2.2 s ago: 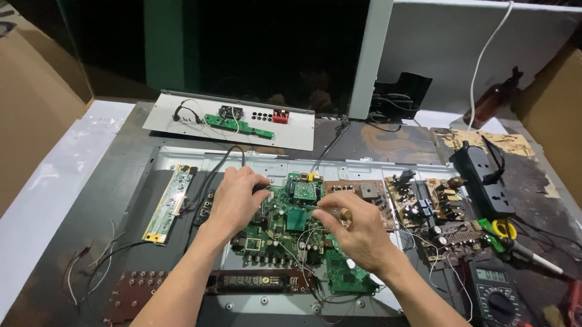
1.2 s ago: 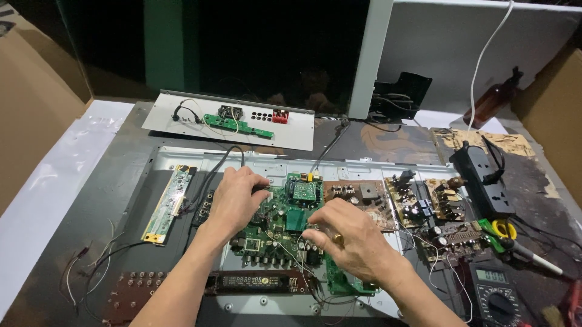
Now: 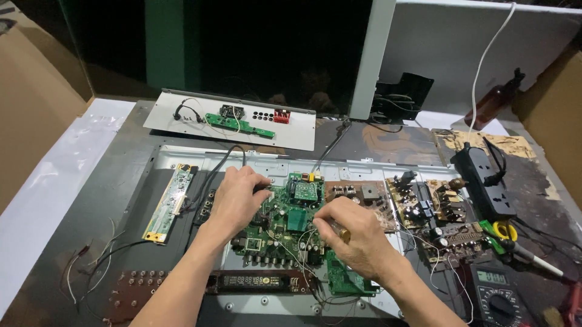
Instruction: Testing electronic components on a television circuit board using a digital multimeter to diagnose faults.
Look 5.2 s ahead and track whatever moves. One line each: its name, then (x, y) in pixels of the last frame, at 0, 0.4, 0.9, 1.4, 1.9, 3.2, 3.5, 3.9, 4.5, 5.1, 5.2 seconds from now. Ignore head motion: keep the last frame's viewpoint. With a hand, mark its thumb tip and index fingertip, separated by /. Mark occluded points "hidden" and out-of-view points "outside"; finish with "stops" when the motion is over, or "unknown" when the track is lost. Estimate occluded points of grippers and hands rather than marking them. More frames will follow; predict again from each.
clear tester screwdriver with brass cap: (335, 226) (340, 217) (340, 219) (339, 223) (340, 221) (334, 227) (333, 226) (347, 219) (341, 219) (340, 225) (340, 225)
right hand: (317, 221)/(319, 227) (323, 212)/(321, 223) (322, 214)/(321, 222) (322, 216)/(326, 228) (322, 215)/(325, 225) (316, 221)/(319, 231) (316, 220)/(317, 230) (328, 213)/(327, 220) (321, 216)/(322, 223) stops

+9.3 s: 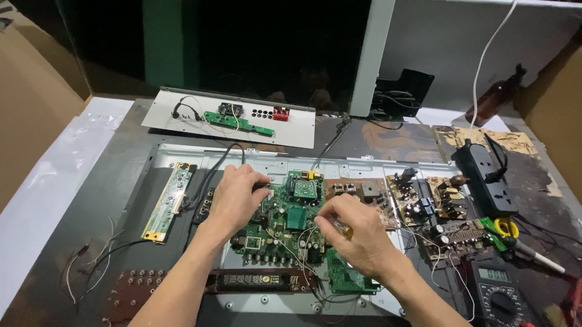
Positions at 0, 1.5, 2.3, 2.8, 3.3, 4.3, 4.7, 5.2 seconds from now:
clear tester screwdriver with brass cap: (336, 224) (340, 220) (351, 214) (350, 213) (324, 239) (334, 225) (346, 214) (334, 224)
right hand: (319, 221)/(322, 225) (323, 222)/(319, 217) (327, 216)/(326, 220) (326, 214)/(326, 220) (305, 240)/(317, 241) (315, 225)/(322, 232) (321, 214)/(325, 222) (315, 224)/(325, 233)

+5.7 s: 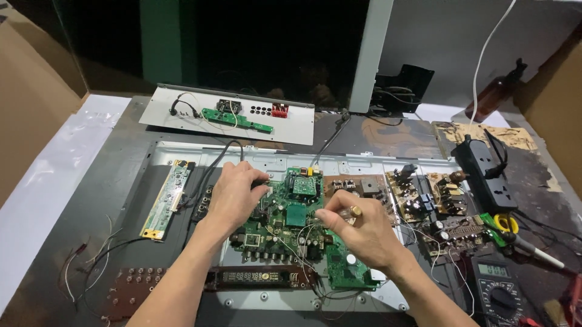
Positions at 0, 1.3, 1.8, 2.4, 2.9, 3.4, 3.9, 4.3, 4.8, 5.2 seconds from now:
right hand: (319, 215)/(326, 225) (324, 213)/(323, 216) (324, 213)/(326, 221) (324, 212)/(327, 221) (325, 213)/(328, 222) (323, 214)/(328, 224) (323, 213)/(329, 223) (321, 216)/(327, 225) (328, 212)/(329, 216) (324, 211)/(326, 211)

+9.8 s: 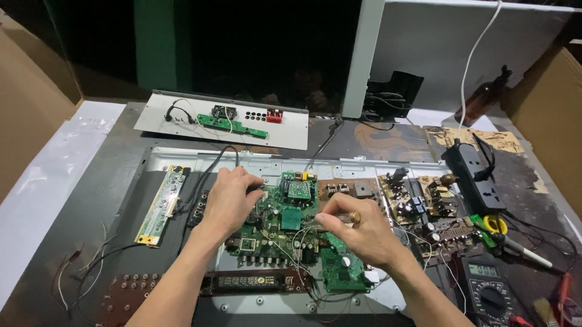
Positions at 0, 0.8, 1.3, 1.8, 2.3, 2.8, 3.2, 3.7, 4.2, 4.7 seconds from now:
clear tester screwdriver with brass cap: (339, 218) (338, 218) (328, 235) (337, 220) (338, 219) (336, 223) (336, 224) (336, 223) (335, 228) (331, 238)
right hand: (319, 218)/(325, 227) (318, 217)/(324, 227) (311, 231)/(319, 240) (317, 218)/(323, 228) (317, 216)/(324, 226) (317, 222)/(321, 230) (315, 223)/(322, 232) (315, 223)/(322, 231) (315, 227)/(320, 234) (312, 236)/(318, 242)

